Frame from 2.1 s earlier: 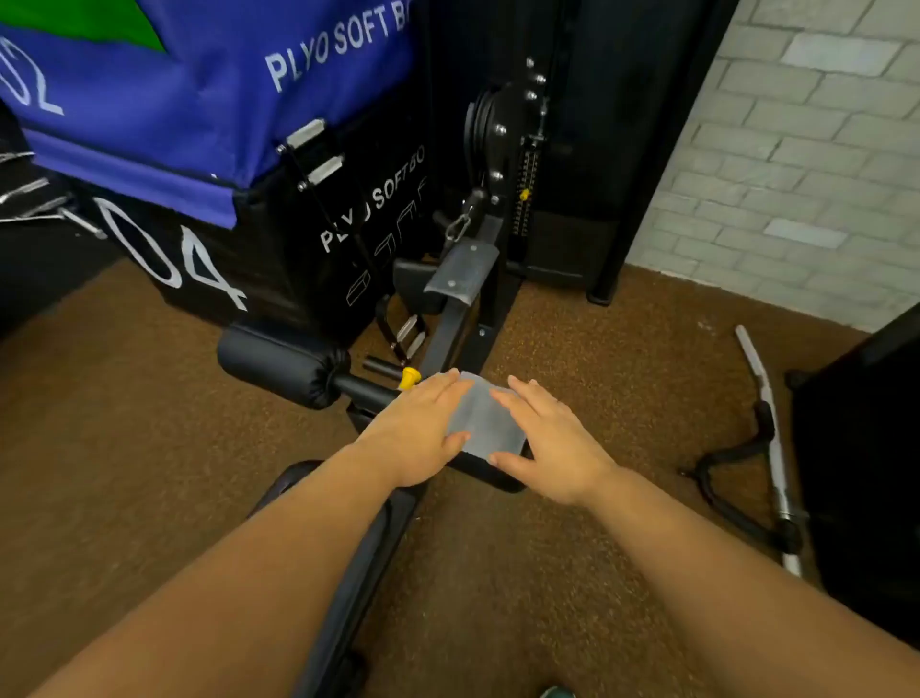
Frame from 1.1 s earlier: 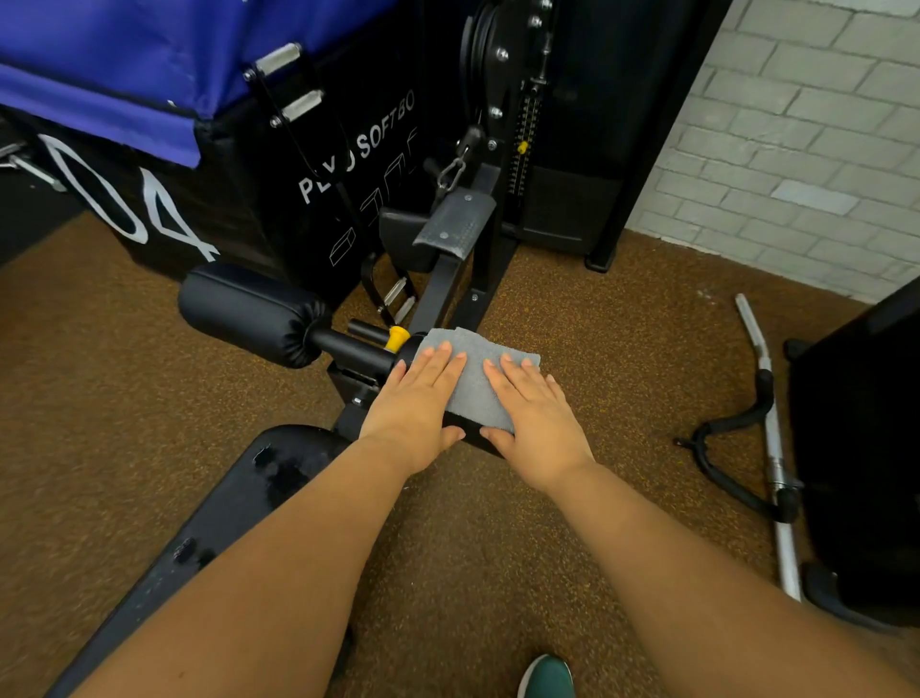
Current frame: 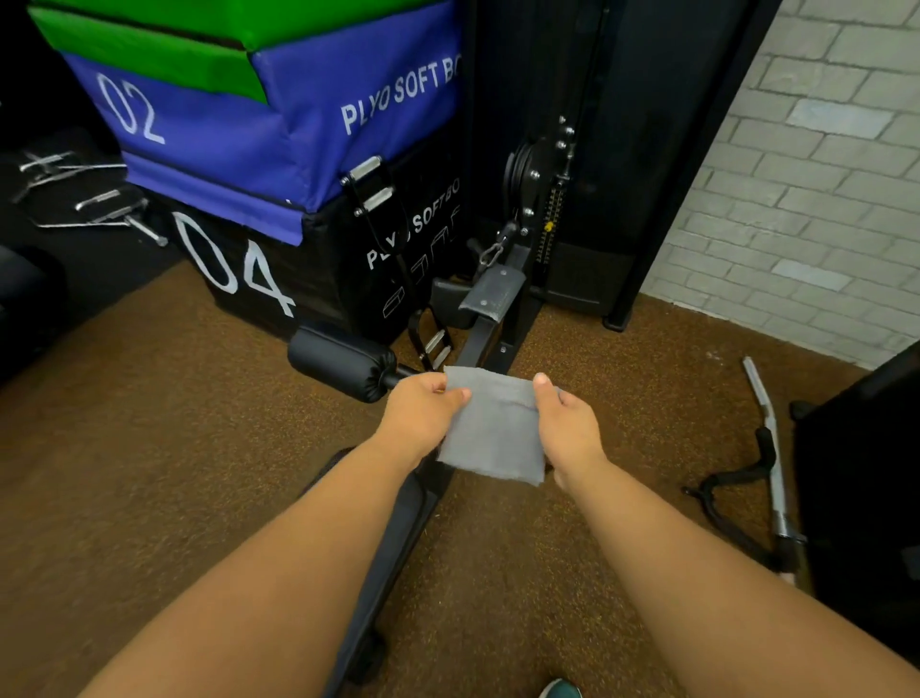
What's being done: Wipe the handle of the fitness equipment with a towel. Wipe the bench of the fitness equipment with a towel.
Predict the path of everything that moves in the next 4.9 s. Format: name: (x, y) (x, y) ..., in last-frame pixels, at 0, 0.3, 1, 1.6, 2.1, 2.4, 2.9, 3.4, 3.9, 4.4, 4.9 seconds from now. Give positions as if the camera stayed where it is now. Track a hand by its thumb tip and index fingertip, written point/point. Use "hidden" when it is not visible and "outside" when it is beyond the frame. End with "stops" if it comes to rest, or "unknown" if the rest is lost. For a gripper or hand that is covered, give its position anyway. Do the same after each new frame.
small gray towel: (494, 425) (487, 426) (439, 503) (387, 470) (383, 461) (335, 465) (373, 493) (347, 522) (356, 522) (345, 532) (291, 533)
left hand: (465, 386)/(467, 389) (465, 371)/(494, 407) (383, 550)/(342, 499) (383, 540)/(315, 481) (384, 539)/(305, 482) (378, 539)/(296, 484) (375, 554)/(310, 482) (306, 532)/(311, 494) (391, 531)/(368, 500) (335, 558)/(356, 537) (277, 559)/(294, 535)
right hand: (536, 372)/(523, 397) (480, 393)/(466, 405) (438, 486)/(441, 473) (397, 483)/(397, 452) (372, 465)/(372, 439) (324, 471)/(311, 454) (381, 503)/(361, 493) (336, 539)/(348, 496) (382, 469)/(374, 458) stops

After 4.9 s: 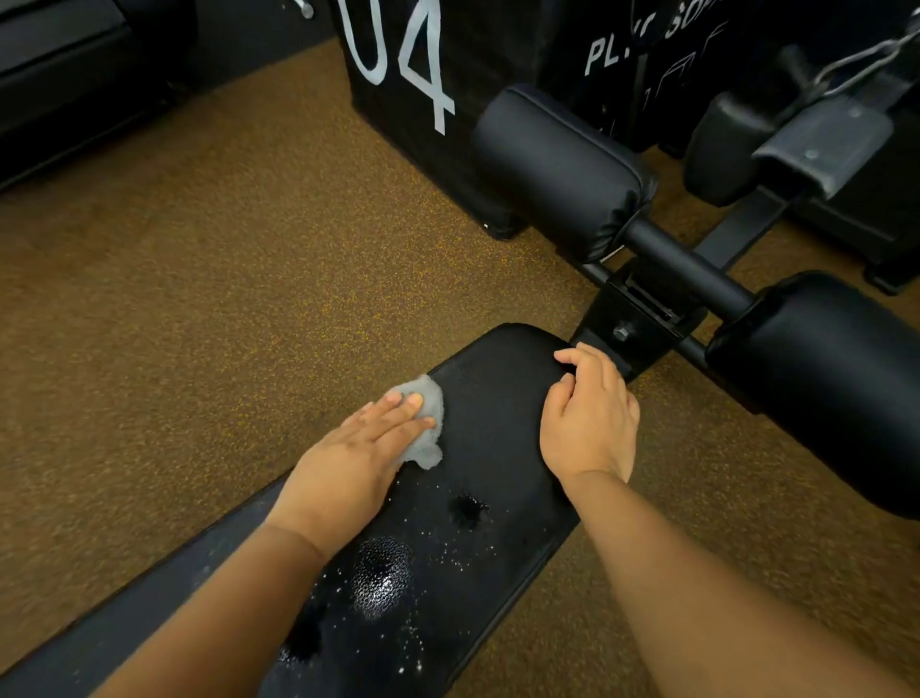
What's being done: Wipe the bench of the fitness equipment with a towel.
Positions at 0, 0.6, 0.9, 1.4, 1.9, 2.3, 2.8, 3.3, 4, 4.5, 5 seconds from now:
small gray towel: (417, 420) (435, 456) (473, 478) (436, 493) (509, 512) (415, 558) (410, 561) (405, 510) (300, 460) (340, 532) (328, 603)
left hand: (392, 454)/(418, 423) (453, 505)/(439, 460) (505, 523)/(493, 481) (382, 491)/(375, 431) (393, 501)/(395, 451) (366, 492)/(379, 447) (483, 599)/(465, 529) (364, 558)/(434, 535) (277, 511)/(306, 449) (350, 590)/(370, 534) (298, 650)/(282, 560)
right hand: (570, 381)/(558, 357) (570, 379)/(558, 355) (571, 379)/(556, 354) (414, 532)/(408, 463) (513, 557)/(489, 508) (392, 603)/(390, 533) (503, 451)/(498, 413) (500, 453)/(491, 428) (495, 454)/(486, 433) (495, 455)/(487, 433) (340, 580)/(328, 518)

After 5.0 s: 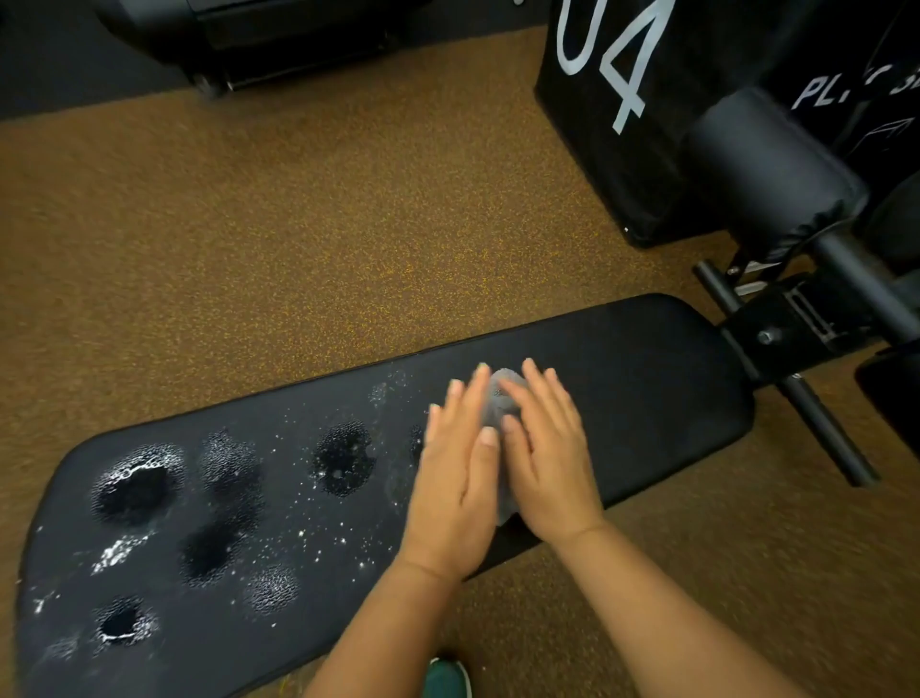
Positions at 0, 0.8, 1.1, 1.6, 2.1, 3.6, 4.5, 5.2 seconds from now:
small gray towel: (500, 420) (479, 514) (561, 428) (431, 477) (463, 494) (349, 371) (402, 433) (395, 538)
left hand: (489, 430)/(491, 370) (408, 495)/(390, 442) (409, 495)/(387, 446) (399, 500)/(379, 445) (487, 516)/(468, 450) (351, 400)/(352, 374) (419, 471)/(430, 446) (359, 532)/(347, 458)
right hand: (508, 412)/(498, 374) (490, 553)/(453, 511) (562, 420)/(558, 385) (437, 513)/(415, 487) (508, 404)/(500, 365) (497, 405)/(493, 375) (496, 410)/(495, 376) (414, 496)/(405, 454)

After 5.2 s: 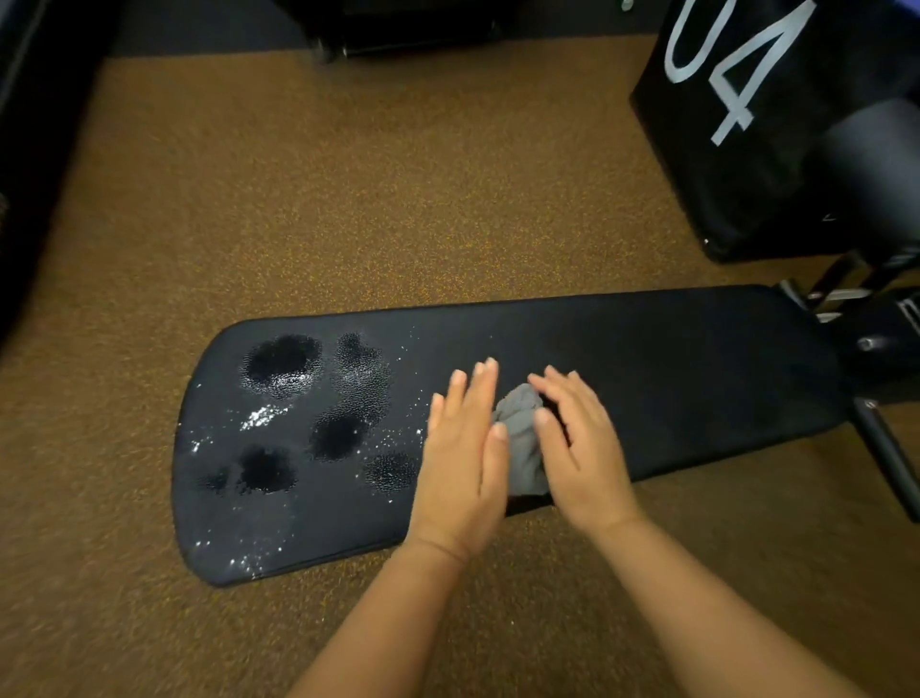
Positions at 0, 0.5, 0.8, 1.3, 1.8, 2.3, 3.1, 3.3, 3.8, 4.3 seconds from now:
small gray towel: (520, 439) (506, 472) (535, 499) (495, 460) (472, 328) (511, 421) (535, 387) (461, 427) (479, 441) (467, 415)
left hand: (499, 422)/(491, 361) (450, 436)/(440, 387) (450, 435)/(440, 387) (431, 427)/(419, 382) (432, 428)/(416, 382) (428, 426)/(414, 381) (425, 425)/(419, 379) (422, 423)/(421, 381) (512, 489)/(521, 438) (450, 423)/(484, 422)
right hand: (541, 408)/(528, 375) (516, 509)/(486, 468) (553, 523)/(515, 492) (505, 479)/(479, 439) (484, 349)/(478, 322) (533, 438)/(504, 407) (532, 406)/(535, 371) (448, 447)/(458, 400) (550, 379)/(557, 352) (547, 376)/(554, 350)

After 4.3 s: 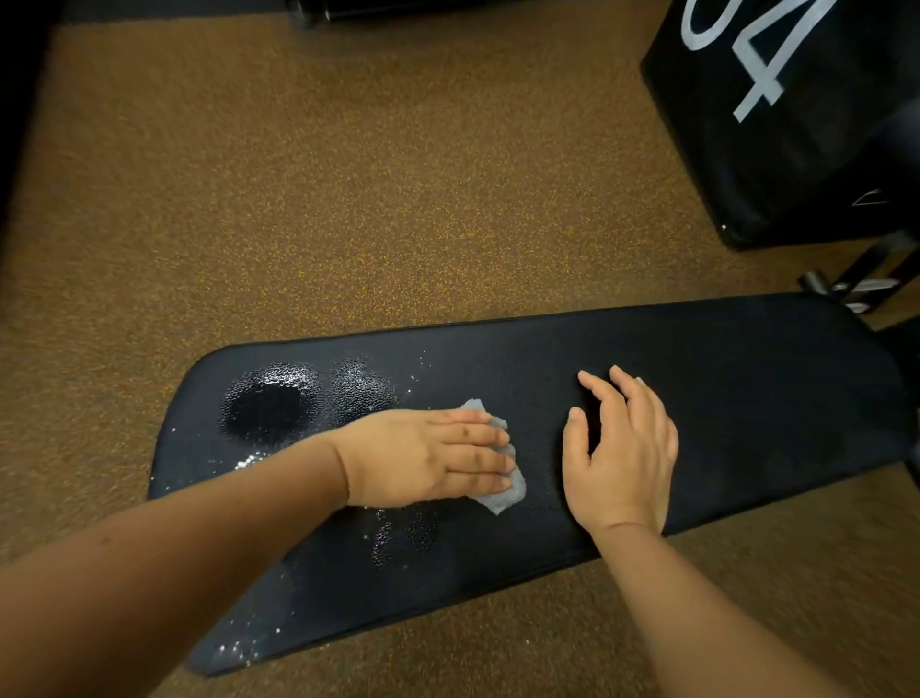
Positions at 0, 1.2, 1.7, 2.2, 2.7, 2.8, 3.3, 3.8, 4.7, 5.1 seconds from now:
small gray towel: (492, 458) (361, 377) (376, 444) (428, 498) (380, 497) (376, 506) (480, 503) (444, 607) (429, 492) (384, 559)
left hand: (472, 469)/(511, 466) (360, 404)/(371, 361) (374, 463)/(391, 423) (460, 513)/(454, 445) (336, 514)/(316, 453) (330, 517)/(314, 456) (344, 508)/(330, 450) (339, 509)/(327, 450) (447, 526)/(448, 473) (365, 619)/(412, 574)
right hand: (582, 409)/(587, 377) (582, 411)/(588, 378) (580, 412)/(588, 378) (520, 425)/(508, 384) (387, 536)/(371, 490) (397, 539)/(370, 512) (518, 515)/(471, 492) (481, 628)/(427, 619) (497, 433)/(495, 408) (495, 434)/(495, 409)

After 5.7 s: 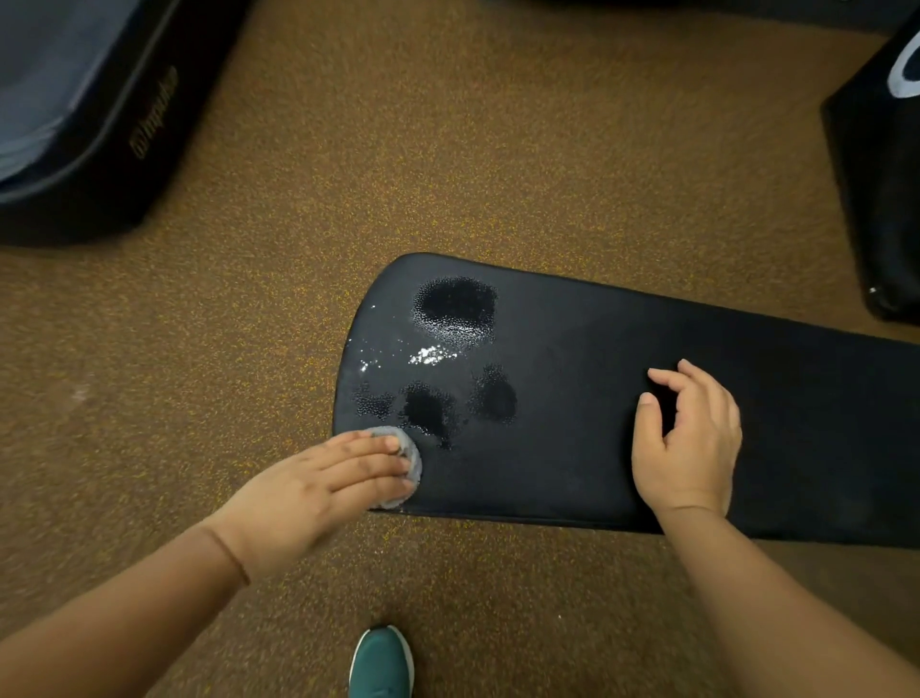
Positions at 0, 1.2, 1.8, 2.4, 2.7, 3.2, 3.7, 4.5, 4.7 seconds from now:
small gray towel: (392, 465) (363, 418) (370, 307) (430, 265) (411, 298) (451, 365) (422, 399) (500, 413) (518, 409)
left hand: (358, 493)/(412, 476) (333, 451)/(312, 408) (403, 397)/(356, 368) (413, 404)/(366, 370) (404, 403)/(365, 368) (407, 403)/(364, 365) (380, 402)/(354, 364) (520, 451)/(529, 399) (503, 433)/(543, 415)
right hand: (654, 394)/(655, 374) (372, 454)/(352, 450) (389, 309)/(370, 301) (446, 266)/(430, 260) (428, 304)/(411, 297) (464, 365)/(448, 372) (423, 417)/(405, 411) (597, 375)/(598, 348) (599, 376)/(597, 348)

